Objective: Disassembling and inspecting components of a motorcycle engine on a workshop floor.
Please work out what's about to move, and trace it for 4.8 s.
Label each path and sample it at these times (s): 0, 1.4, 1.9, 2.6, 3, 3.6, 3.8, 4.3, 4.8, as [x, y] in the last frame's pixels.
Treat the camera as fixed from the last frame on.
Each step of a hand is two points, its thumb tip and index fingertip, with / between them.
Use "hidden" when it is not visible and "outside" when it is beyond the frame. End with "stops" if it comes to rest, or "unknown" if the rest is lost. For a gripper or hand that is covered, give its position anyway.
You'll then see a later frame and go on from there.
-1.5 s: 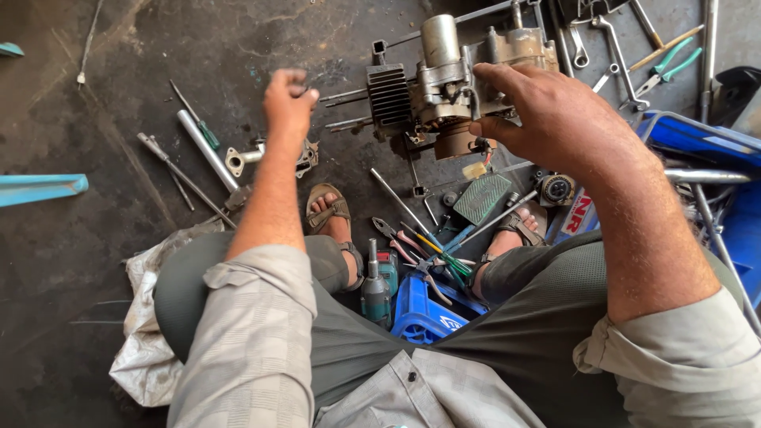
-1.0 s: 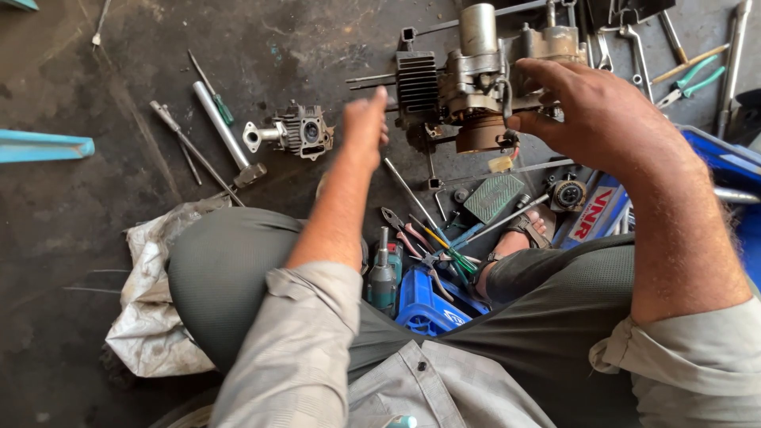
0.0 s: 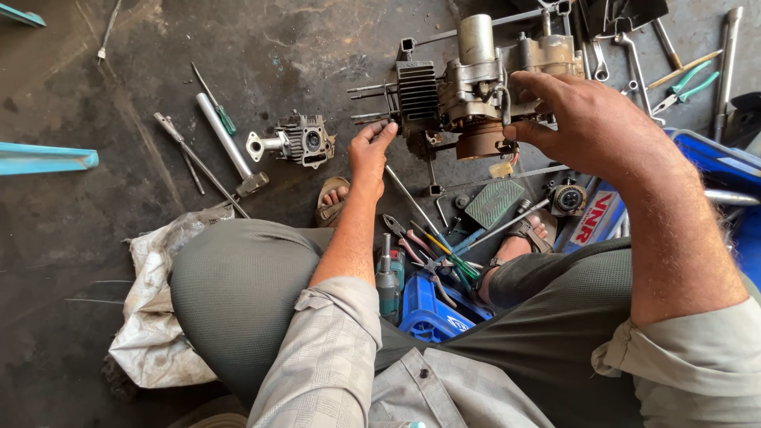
thin metal head gasket: [390, 105] [399, 104] [399, 102] [399, 101] [377, 105] [360, 109] [354, 110] [335, 114] [370, 74]
left hand: [394, 126]/[391, 124] [398, 120]/[407, 134] [396, 120]/[406, 129] [396, 114]/[406, 127] [375, 116]/[371, 123] [358, 117]/[363, 131] [358, 116]/[362, 128] [327, 114]/[345, 133] [332, 84]/[392, 62]
right hand: [506, 138]/[520, 73] [510, 143]/[516, 83] [510, 144]/[516, 86] [508, 143]/[514, 84] [511, 140]/[517, 81] [508, 139]/[514, 80] [508, 137]/[514, 78] [514, 132]/[521, 72] [500, 122]/[503, 62]

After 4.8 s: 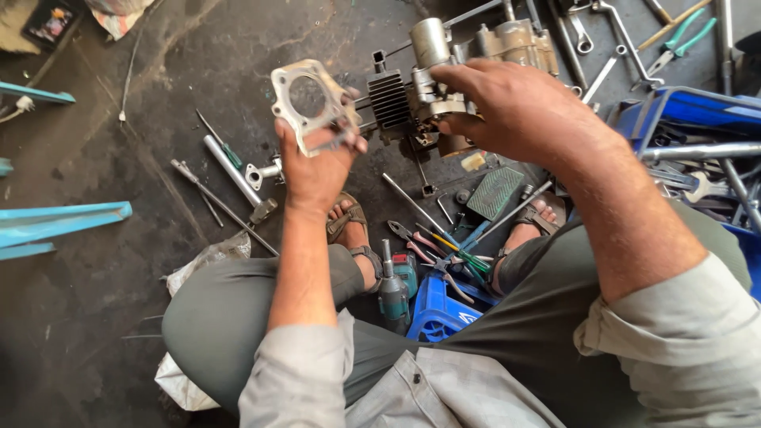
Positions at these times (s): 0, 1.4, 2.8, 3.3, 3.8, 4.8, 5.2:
thin metal head gasket: [313, 106] [504, 34] [528, 22] [515, 33] [630, 3] [638, 3] hidden
left hand: [273, 125]/[336, 89] [363, 121]/[395, 122] [424, 219]/[444, 199] [412, 245]/[424, 228] [407, 236]/[428, 222] [411, 240]/[424, 226] [408, 240]/[424, 227]
right hand: [446, 129]/[439, 70] outside/[567, 2] outside outside outside outside outside

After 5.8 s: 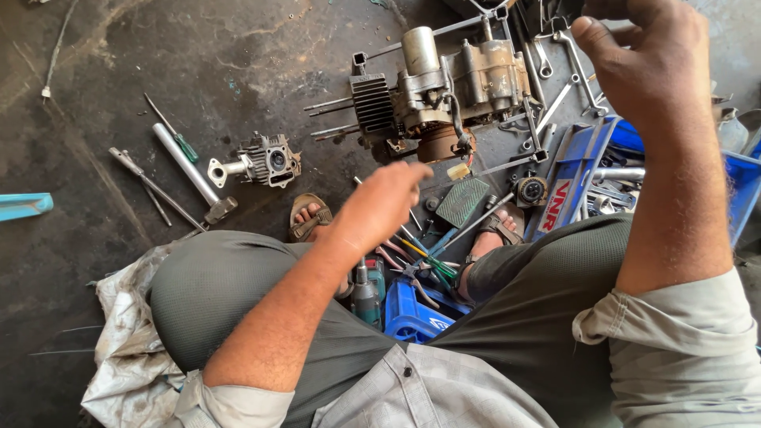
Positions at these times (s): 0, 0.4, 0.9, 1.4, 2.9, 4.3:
finned cylinder block: [372, 105] [372, 105] [372, 105] [372, 105] [371, 116] [358, 121]
engine crankcase with starter motor: [457, 88] [457, 88] [457, 88] [457, 88] [466, 80] [475, 82]
left hand: [413, 192]/[427, 171] [369, 116]/[364, 95] [357, 116]/[367, 96] [396, 124]/[401, 75] [373, 148]/[369, 72] [365, 158]/[356, 79]
right hand: [582, 25]/outside [549, 52]/[551, 41] [461, 119]/[463, 108] [441, 72]/[401, 97] [420, 99]/[477, 90] [421, 104]/[473, 91]

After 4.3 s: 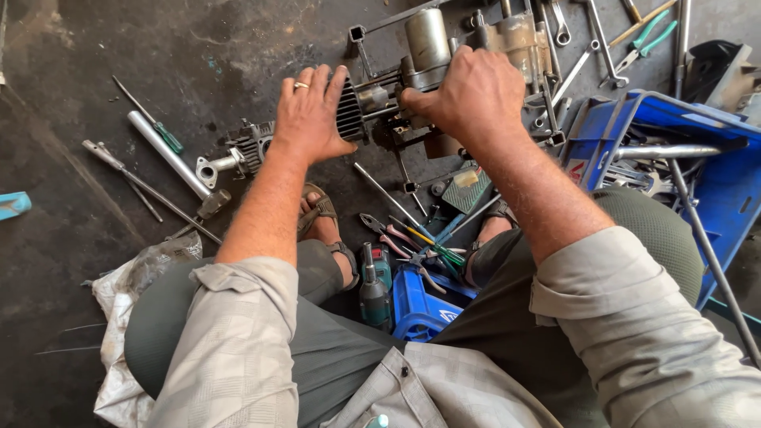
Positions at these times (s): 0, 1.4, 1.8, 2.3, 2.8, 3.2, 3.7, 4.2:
finned cylinder block: [341, 112] [301, 136] [302, 137] [300, 137] [308, 142] stops
left hand: [351, 153]/[337, 66] [312, 177]/[292, 97] [315, 179]/[292, 97] [311, 178]/[291, 98] [311, 177]/[297, 99] [308, 179]/[297, 103] [318, 182]/[304, 88] [324, 177]/[311, 105]
right hand: [407, 99]/[466, 82] [411, 95]/[468, 78] [411, 95]/[467, 77] [406, 99]/[460, 83] [398, 116]/[449, 94] [388, 137]/[453, 101] [422, 92]/[472, 68] [423, 81]/[475, 58]

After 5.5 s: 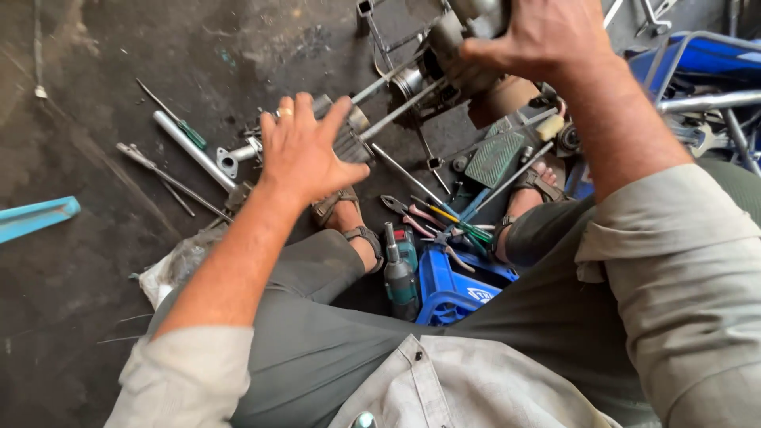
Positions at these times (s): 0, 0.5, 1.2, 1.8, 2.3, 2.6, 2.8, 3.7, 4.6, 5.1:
finned cylinder block: [341, 134] [360, 176] [367, 178] [363, 199] [392, 218] [385, 215] [376, 218] [376, 215] [378, 213] [373, 216]
engine crankcase with starter motor: hidden [497, 69] [494, 84] [484, 87] [501, 92] [494, 93] [484, 91] stops
left hand: [360, 174]/[345, 101] [384, 213]/[360, 143] [388, 212]/[365, 152] [390, 230]/[359, 169] [413, 244]/[381, 189] [413, 245]/[375, 188] [406, 243]/[371, 191] [399, 246]/[366, 184] [396, 245]/[361, 176] [388, 248]/[357, 177]

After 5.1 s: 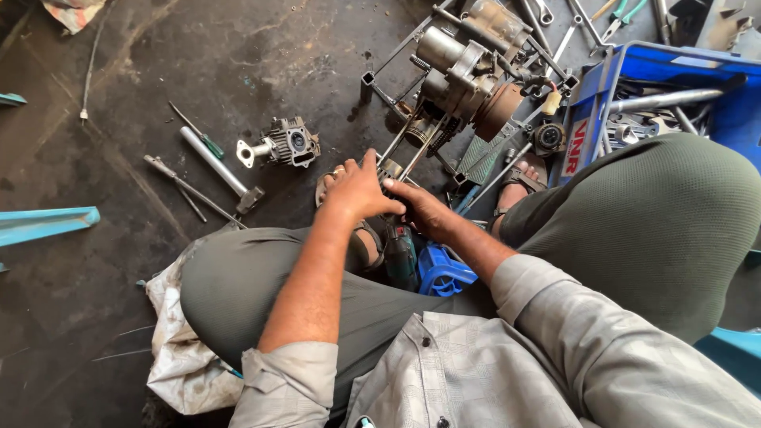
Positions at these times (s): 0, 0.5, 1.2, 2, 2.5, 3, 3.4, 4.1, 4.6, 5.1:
finned cylinder block: [383, 184] [379, 193] [381, 195] [364, 182] [368, 189] [361, 182] [363, 179] [331, 201] [347, 216] [411, 234]
engine crankcase with starter motor: [472, 68] [472, 68] [472, 68] [472, 68] [472, 68] [477, 68] [489, 58] [495, 65] stops
left hand: [398, 210]/[368, 150] [378, 155]/[377, 156] [384, 149]/[375, 146] [341, 145]/[317, 168] [357, 168]/[346, 165] [347, 164]/[357, 164] [348, 163]/[365, 170] [302, 192]/[320, 184] [291, 223]/[330, 181] [344, 243]/[395, 175]
right hand: [391, 181]/[379, 193] [385, 179]/[375, 189] [387, 175]/[373, 182] [378, 174]/[372, 186] [405, 153]/[385, 176] [390, 156]/[398, 168] [390, 155]/[392, 166] [391, 156]/[394, 168] [398, 142]/[398, 139] [478, 215]/[471, 202]

